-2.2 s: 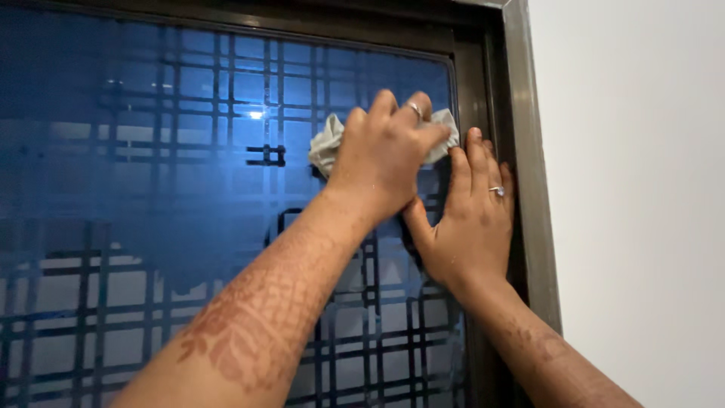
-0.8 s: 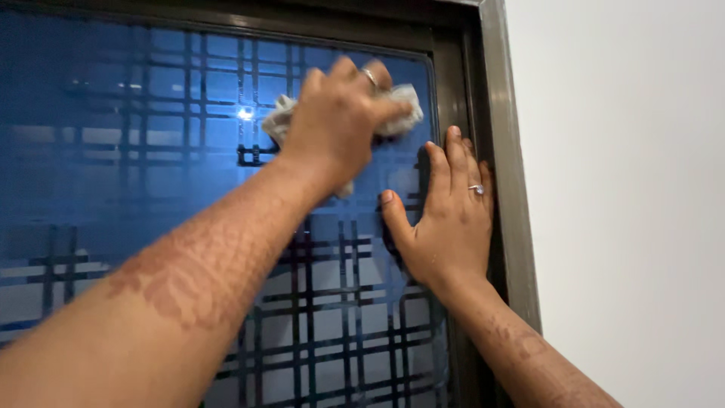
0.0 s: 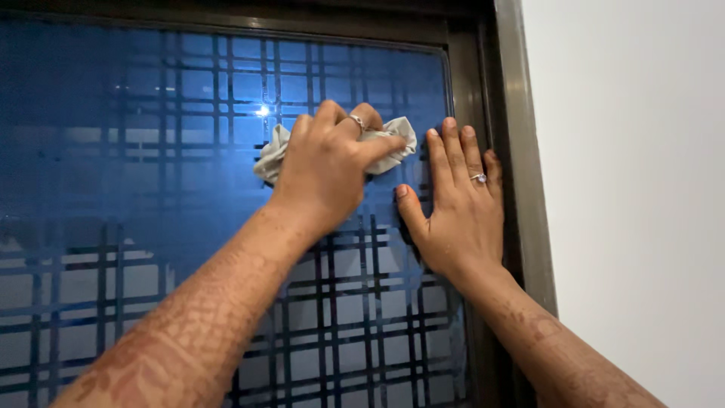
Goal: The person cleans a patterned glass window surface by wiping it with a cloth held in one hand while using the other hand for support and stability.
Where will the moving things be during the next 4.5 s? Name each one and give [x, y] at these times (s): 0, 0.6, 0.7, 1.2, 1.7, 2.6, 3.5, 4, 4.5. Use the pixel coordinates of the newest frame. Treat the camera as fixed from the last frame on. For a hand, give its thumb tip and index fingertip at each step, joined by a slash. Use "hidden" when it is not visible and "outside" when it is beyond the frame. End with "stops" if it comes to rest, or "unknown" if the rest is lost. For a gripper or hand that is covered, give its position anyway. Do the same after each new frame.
light gray cloth: [335, 153] [330, 79] [329, 92] [326, 120] [316, 81] [270, 83] [219, 83] [286, 163] [249, 95]
left hand: [360, 157]/[398, 141] [356, 76]/[387, 56] [358, 104]/[390, 81] [353, 124]/[388, 113] [343, 89]/[374, 67] [299, 70]/[325, 42] [241, 64]/[263, 39] [314, 161]/[345, 139] [279, 79]/[306, 58]

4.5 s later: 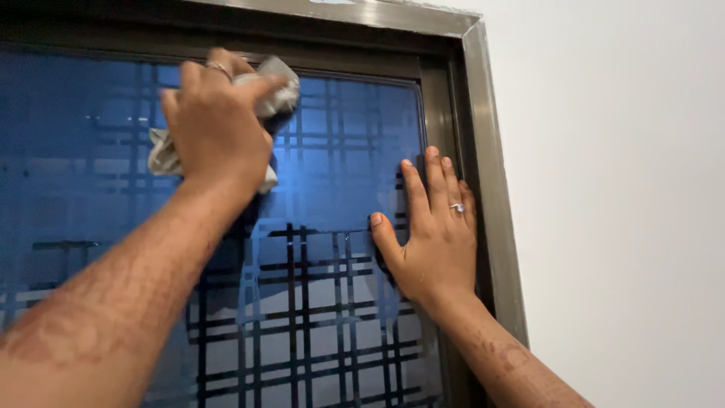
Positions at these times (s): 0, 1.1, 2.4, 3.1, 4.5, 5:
light gray cloth: [224, 125] [231, 117] [273, 121] [311, 135] [335, 110] [369, 127]
left hand: [255, 109]/[282, 90] [260, 99]/[286, 77] [303, 118]/[331, 93] [344, 121]/[365, 118] [364, 94]/[378, 82] [401, 123]/[416, 113]

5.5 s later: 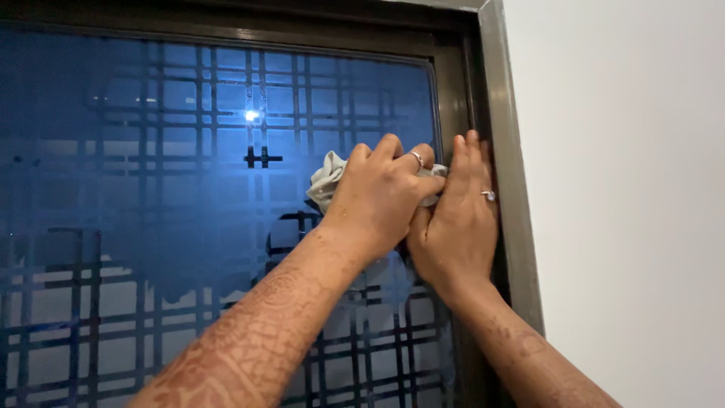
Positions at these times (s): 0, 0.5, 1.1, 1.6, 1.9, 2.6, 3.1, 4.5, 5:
light gray cloth: [377, 186] [373, 110] [375, 128] [365, 182] [343, 120] [342, 181] [293, 103] [249, 99] [276, 164]
left hand: [411, 195]/[436, 183] [408, 103]/[423, 99] [410, 126]/[431, 108] [401, 190]/[423, 179] [367, 131]/[397, 109] [378, 187]/[405, 169] [323, 101]/[353, 78] [282, 101]/[311, 73] [310, 161]/[341, 128]
right hand: [426, 198]/[467, 140] [423, 204]/[455, 143] [420, 203]/[448, 146] [429, 199]/[450, 150] [389, 209]/[425, 146] [396, 206]/[425, 152] [402, 209]/[422, 155] [398, 211]/[424, 158] [391, 200]/[409, 152]

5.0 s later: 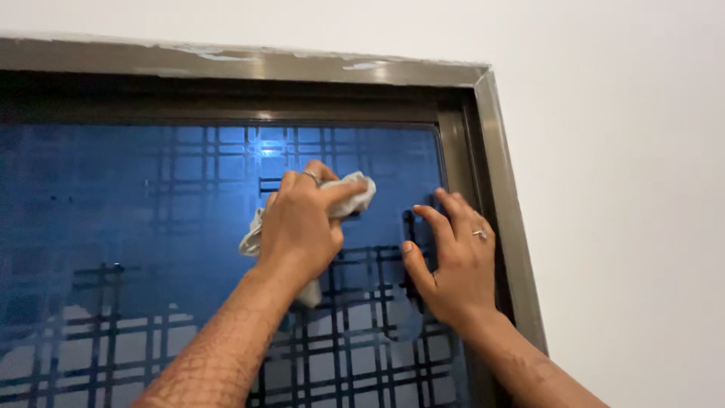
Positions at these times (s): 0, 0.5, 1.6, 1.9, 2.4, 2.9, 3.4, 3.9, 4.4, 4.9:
light gray cloth: [308, 218] [334, 162] [416, 143] [360, 140] [400, 141] [341, 140] [342, 142] [440, 150] [450, 209] [438, 157]
left hand: [336, 214]/[361, 186] [289, 126]/[298, 118] [239, 165]/[221, 116] [239, 164]/[222, 117] [245, 162]/[226, 116] [243, 162]/[225, 117] [244, 161]/[224, 114] [245, 162]/[222, 116] [249, 183]/[221, 141] [247, 221]/[230, 183]
right hand: [406, 245]/[419, 204] [341, 175]/[347, 126] [403, 157]/[397, 114] [349, 155]/[343, 108] [392, 159]/[379, 115] [329, 167]/[317, 114] [337, 165]/[316, 116] [425, 167]/[425, 120] [432, 231]/[429, 182] [424, 173]/[416, 129]

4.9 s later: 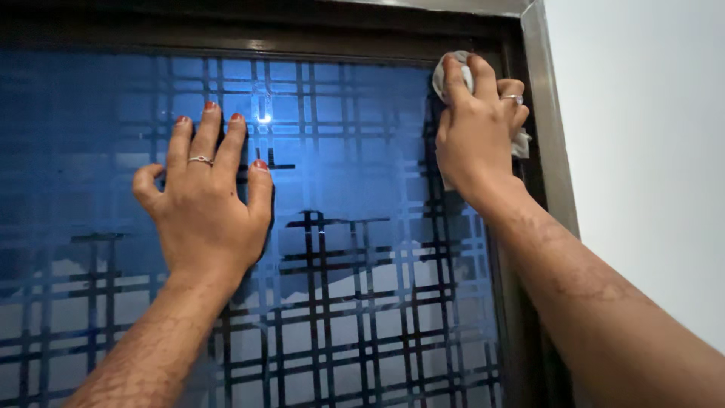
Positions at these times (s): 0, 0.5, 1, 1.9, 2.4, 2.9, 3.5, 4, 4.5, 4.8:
light gray cloth: [471, 102] [468, 161] [467, 104] [468, 151] [434, 114] [359, 118] [417, 113] [309, 110] [452, 130] [339, 132]
right hand: [453, 121]/[448, 67] [453, 180]/[443, 128] [450, 117]/[441, 67] [455, 167]/[443, 118] [414, 129]/[406, 75] [364, 147]/[331, 92] [397, 121]/[395, 68] [309, 135]/[274, 82] [439, 149]/[434, 96] [327, 159]/[308, 105]

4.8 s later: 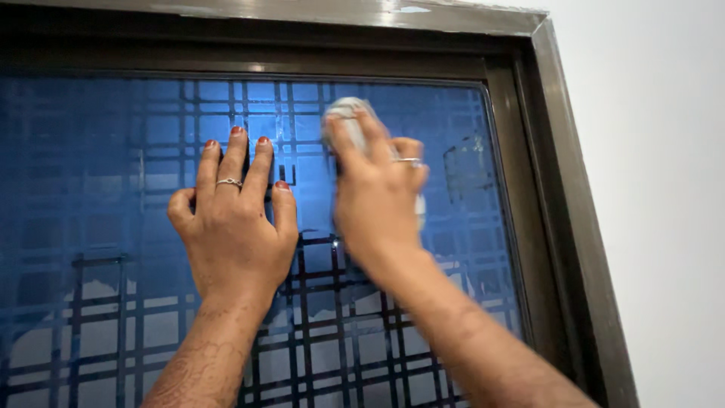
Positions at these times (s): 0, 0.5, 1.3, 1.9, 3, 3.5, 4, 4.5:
light gray cloth: [362, 147] [439, 141] [309, 181] [481, 186] [470, 144] [488, 188] [520, 102] [524, 175]
left hand: [274, 186]/[262, 144] [256, 190]/[256, 146] [256, 188]/[256, 144] [253, 191]/[256, 144] stops
right hand: [350, 174]/[333, 122] [433, 169]/[418, 122] [299, 210]/[272, 166] [466, 212]/[460, 160] [460, 179]/[448, 128] [480, 215]/[471, 165] [497, 129]/[494, 74] [501, 193]/[500, 147]

